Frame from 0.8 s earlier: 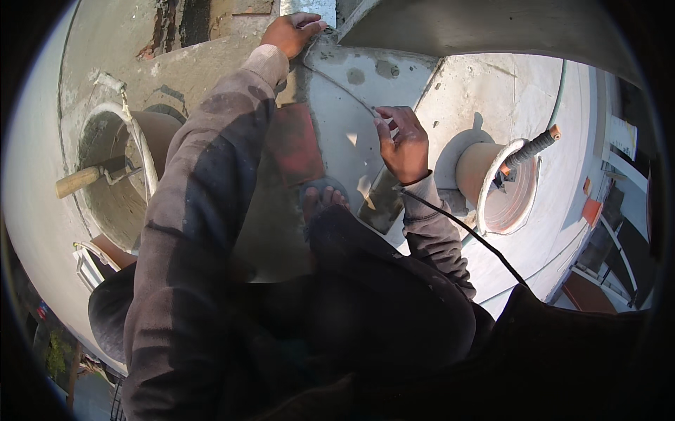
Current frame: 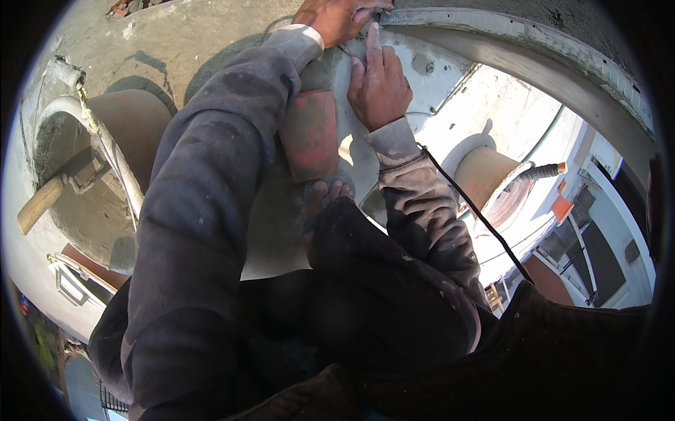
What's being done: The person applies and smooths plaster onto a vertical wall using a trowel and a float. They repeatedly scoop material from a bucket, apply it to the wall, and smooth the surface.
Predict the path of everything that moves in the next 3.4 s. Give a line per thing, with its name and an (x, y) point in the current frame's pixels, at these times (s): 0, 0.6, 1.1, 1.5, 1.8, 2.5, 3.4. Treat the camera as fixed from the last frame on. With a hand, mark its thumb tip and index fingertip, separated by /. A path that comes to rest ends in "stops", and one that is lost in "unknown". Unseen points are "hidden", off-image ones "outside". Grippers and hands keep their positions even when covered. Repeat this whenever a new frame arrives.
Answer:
left hand: (366, 13)/(383, 5) (364, 12)/outside (366, 12)/outside (383, 9)/outside (380, 12)/(380, 7) (383, 5)/(386, 5) (374, 8)/(376, 8)
right hand: (358, 65)/(371, 29) (357, 66)/(347, 48) (368, 57)/(359, 46) (421, 3)/outside outside (419, 1)/outside outside

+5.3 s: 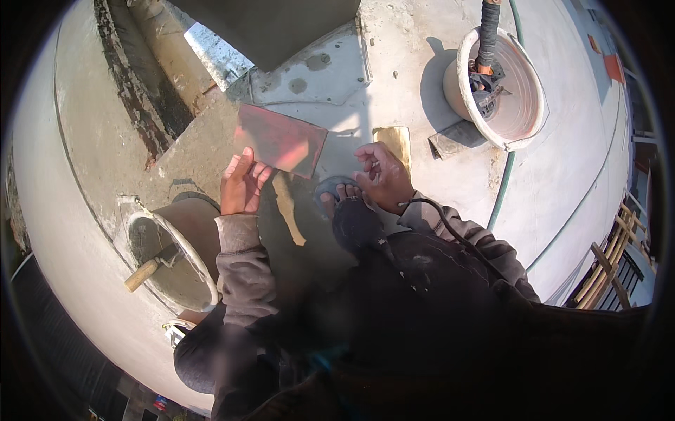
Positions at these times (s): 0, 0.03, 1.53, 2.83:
red plastering float: (280, 140) (282, 132) (379, 80) (350, 146)
yellowish cement-stained float: (393, 147) (393, 147) (256, 173) (251, 149)
left hand: (245, 149)/(251, 156) (252, 146)/(259, 152) (229, 165)/(250, 146) (227, 151)/(248, 121)
right hand: (358, 174)/(362, 151) (353, 172)/(359, 146) (401, 75)/(389, 56) (361, 154)/(336, 141)

